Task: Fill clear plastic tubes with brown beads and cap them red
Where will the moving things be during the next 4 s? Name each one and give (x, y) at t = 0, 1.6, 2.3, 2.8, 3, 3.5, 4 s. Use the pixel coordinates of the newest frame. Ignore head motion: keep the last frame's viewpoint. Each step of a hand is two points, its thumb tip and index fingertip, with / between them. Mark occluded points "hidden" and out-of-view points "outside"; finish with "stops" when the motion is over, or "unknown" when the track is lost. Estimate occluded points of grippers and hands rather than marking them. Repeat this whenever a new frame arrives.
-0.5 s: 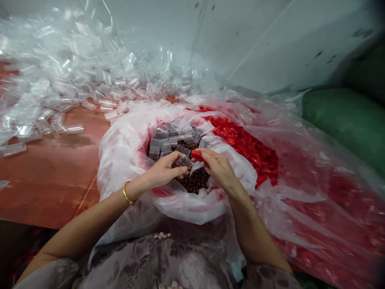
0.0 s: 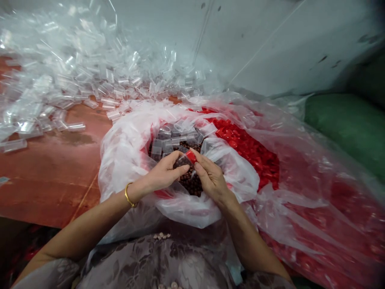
clear plastic tube: (183, 163) hidden hidden hidden (98, 160) stops
clear plastic tube: hidden (183, 151) (183, 153) (194, 152) (192, 156) (186, 166) (183, 166)
red cap: hidden hidden (229, 159) (233, 154) (235, 152) (194, 160) (190, 161)
left hand: (191, 166)/(187, 165) (98, 153)/(91, 144) (175, 166)/(174, 171) (198, 160)/(201, 155) (202, 168)/(200, 160) (192, 173)/(191, 169) (191, 170)/(184, 174)
right hand: (194, 165)/(187, 148) (226, 140)/(227, 137) (234, 148)/(226, 147) unknown

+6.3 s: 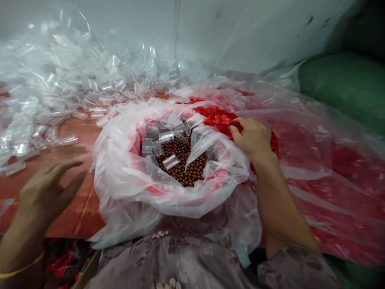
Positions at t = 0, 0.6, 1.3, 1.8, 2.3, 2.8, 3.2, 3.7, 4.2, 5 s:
clear plastic tube: (171, 161) (177, 150) (184, 139) (174, 148) (156, 141) (162, 146) (167, 149) (167, 153) (171, 160) (177, 168)
red cap: hidden (206, 146) (221, 143) (193, 139) (175, 164) (181, 135) (185, 133) (179, 147) (183, 155) (188, 164)
left hand: (99, 165)/(103, 159) (168, 160)/(170, 159) (192, 145)/(192, 142) (181, 159)/(182, 151) (166, 146)/(162, 140) (172, 156)/(170, 145) (175, 157)/(173, 151) (176, 159)/(172, 159) (180, 165)/(174, 166) (186, 173)/(177, 174)
right hand: (230, 127)/(230, 123) (201, 146)/(200, 142) (225, 135)/(215, 137) (192, 140)/(184, 140) (174, 163)/(176, 165) (166, 141)/(169, 143) (181, 135)/(172, 136) (178, 154)/(170, 141) (183, 160)/(175, 150) (184, 129)/(162, 131)

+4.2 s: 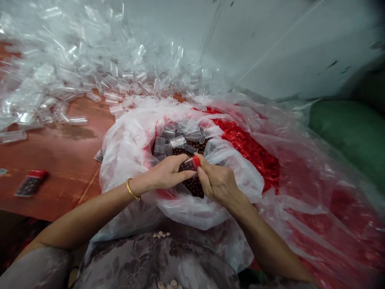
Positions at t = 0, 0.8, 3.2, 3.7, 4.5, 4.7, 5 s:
clear plastic tube: (188, 166) (191, 175) (93, 149) stops
red cap: (196, 162) (200, 173) (98, 140) stops
clear plastic tube: hidden hidden hidden (198, 160) (191, 161) (189, 159) (184, 160)
red cap: hidden hidden (240, 148) (220, 151) (201, 152) (195, 151) (192, 155)
left hand: (198, 174)/(189, 172) (202, 184)/(190, 181) unknown
right hand: (200, 169)/(191, 156) (211, 139)/(182, 134) (238, 154)/(235, 147) (218, 153)/(213, 146) (206, 158)/(199, 147) (204, 159)/(197, 146) (200, 166)/(195, 151)

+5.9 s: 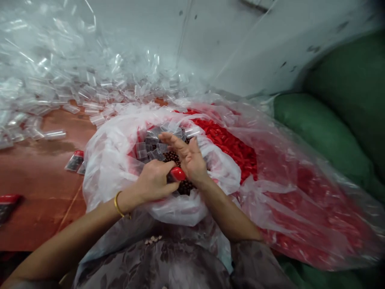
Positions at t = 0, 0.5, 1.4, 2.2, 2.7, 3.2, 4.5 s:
clear plastic tube: (171, 176) (57, 182) stops
red cap: (178, 173) (71, 175) stops
clear plastic tube: hidden hidden hidden hidden hidden (183, 148) (170, 162)
red cap: hidden hidden (206, 150) (206, 150) (206, 151) (204, 146) (179, 156)
left hand: (177, 178)/(172, 177) (82, 169)/(82, 156) (173, 155)/(180, 152) (163, 152)/(163, 150) (178, 153)/(179, 151) (188, 154)/(185, 146) (179, 168)/(174, 166)
right hand: (195, 135)/(160, 133) (209, 140)/(209, 139) (200, 150)/(198, 146) (200, 151)/(197, 147) (201, 151)/(198, 147) (205, 149)/(198, 148) (182, 160)/(172, 152)

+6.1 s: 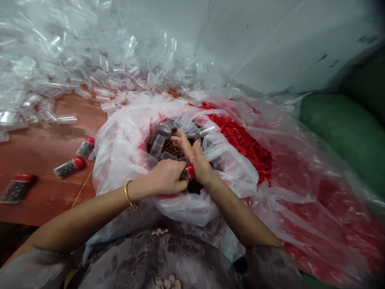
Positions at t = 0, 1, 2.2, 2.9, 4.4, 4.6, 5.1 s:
clear plastic tube: (183, 173) hidden hidden (45, 161) stops
red cap: (191, 172) hidden hidden (60, 155) stops
clear plastic tube: hidden (189, 163) hidden (195, 146) (183, 163) (183, 165) (182, 167)
red cap: hidden hidden (225, 148) (232, 151) (190, 157) (189, 159) (188, 161)
left hand: (185, 179)/(183, 177) (120, 153)/(120, 140) (176, 152)/(173, 155) (200, 154)/(205, 148) (191, 172)/(186, 169) (190, 173)/(186, 170) (187, 175)/(186, 172)
right hand: (199, 139)/(175, 129) (238, 143)/(237, 141) (215, 150)/(214, 150) (233, 147)/(217, 149) (195, 162)/(185, 151) (194, 163)/(183, 151) (192, 167)/(182, 151)

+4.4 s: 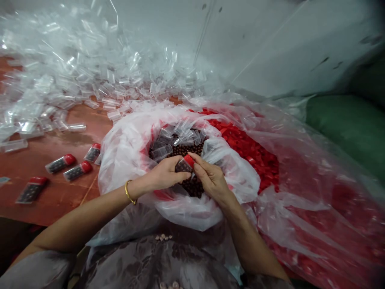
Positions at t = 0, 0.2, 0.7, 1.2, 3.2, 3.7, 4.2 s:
clear plastic tube: (183, 166) (183, 169) (182, 170) (185, 174) (60, 189) hidden hidden
red cap: (189, 161) (189, 163) (188, 164) (192, 170) (74, 182) hidden hidden
clear plastic tube: hidden hidden hidden hidden (169, 166) (183, 158) (195, 151)
red cap: hidden hidden hidden hidden (258, 135) (219, 156) (221, 156)
left hand: (191, 175)/(186, 172) (190, 176)/(186, 173) (187, 179)/(186, 175) (189, 183)/(186, 179) (162, 162)/(164, 163) (177, 163)/(178, 166) (197, 161)/(196, 152)
right hand: (194, 165)/(184, 155) (193, 166)/(183, 155) (192, 171)/(182, 155) (196, 178)/(190, 158) (254, 138)/(251, 138) (219, 157)/(214, 155) (222, 155)/(215, 154)

